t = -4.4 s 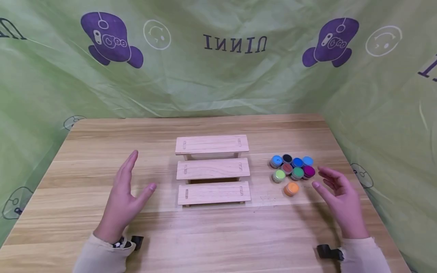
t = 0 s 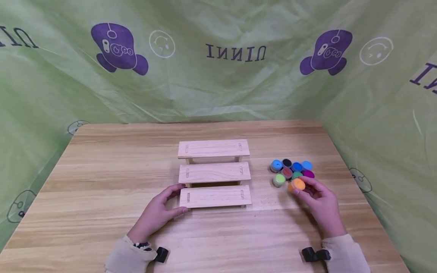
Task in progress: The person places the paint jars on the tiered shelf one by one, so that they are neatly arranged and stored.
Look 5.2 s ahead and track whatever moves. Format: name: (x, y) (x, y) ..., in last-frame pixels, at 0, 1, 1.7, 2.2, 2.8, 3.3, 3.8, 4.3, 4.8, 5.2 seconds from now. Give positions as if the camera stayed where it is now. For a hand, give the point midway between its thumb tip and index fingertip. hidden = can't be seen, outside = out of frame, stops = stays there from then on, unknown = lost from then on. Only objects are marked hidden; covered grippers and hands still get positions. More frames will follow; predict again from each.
orange paint jar: (296, 186) (283, 175) (275, 170) (268, 166) (248, 165) (237, 163) (228, 163) (219, 157) (212, 153) (205, 149)
right hand: (298, 183) (285, 173) (275, 169) (267, 165) (247, 165) (235, 165) (225, 164) (217, 159) (210, 153) (202, 151)

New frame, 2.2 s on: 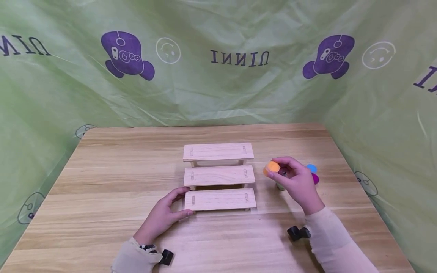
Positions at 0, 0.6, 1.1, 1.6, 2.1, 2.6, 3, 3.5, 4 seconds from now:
orange paint jar: (272, 168) (252, 168) (241, 166) (232, 165) (224, 160) (217, 155) (210, 151) (203, 149) (197, 148)
right hand: (271, 168) (251, 168) (239, 167) (230, 167) (221, 161) (215, 156) (207, 154) (199, 151) (194, 149)

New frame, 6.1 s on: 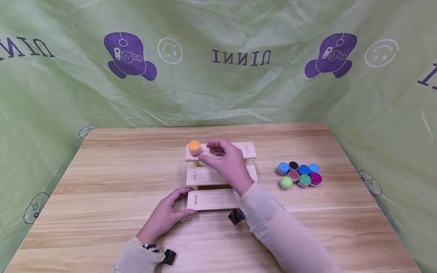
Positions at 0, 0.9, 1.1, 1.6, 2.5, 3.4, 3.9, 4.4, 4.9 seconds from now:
right hand: (202, 151) (224, 157) (230, 157) (243, 156) (272, 158) (300, 155) (309, 159) (319, 166) (323, 171)

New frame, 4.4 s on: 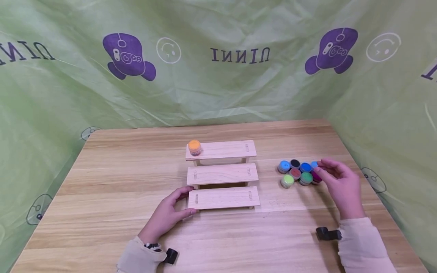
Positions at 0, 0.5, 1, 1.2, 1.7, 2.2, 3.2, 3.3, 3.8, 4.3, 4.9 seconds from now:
magenta paint jar: (317, 177) (317, 177) (317, 177) (317, 177) (317, 176) (320, 175) (317, 172) (315, 171) (307, 167) (300, 166) (285, 157)
right hand: (320, 164) (325, 169) (322, 172) (321, 173) (320, 174) (323, 174) (320, 170) (318, 170) (309, 166) (303, 165) (287, 155)

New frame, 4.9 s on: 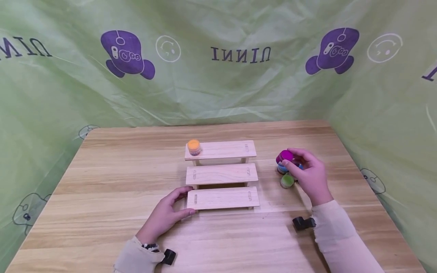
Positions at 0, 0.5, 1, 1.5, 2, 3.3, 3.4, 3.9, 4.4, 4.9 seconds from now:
magenta paint jar: (285, 158) (274, 153) (264, 149) (255, 148) (247, 145) (226, 144) (226, 145) (223, 145) stops
right hand: (287, 156) (275, 151) (265, 146) (255, 146) (247, 144) (226, 144) (225, 144) (221, 145) stops

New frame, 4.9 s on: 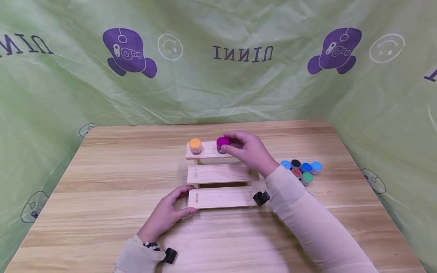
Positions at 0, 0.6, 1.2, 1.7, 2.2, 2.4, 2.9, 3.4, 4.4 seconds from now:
right hand: (222, 143) (230, 143) (240, 145) (247, 150) (255, 154) (260, 154) (276, 150) (293, 145) (316, 147)

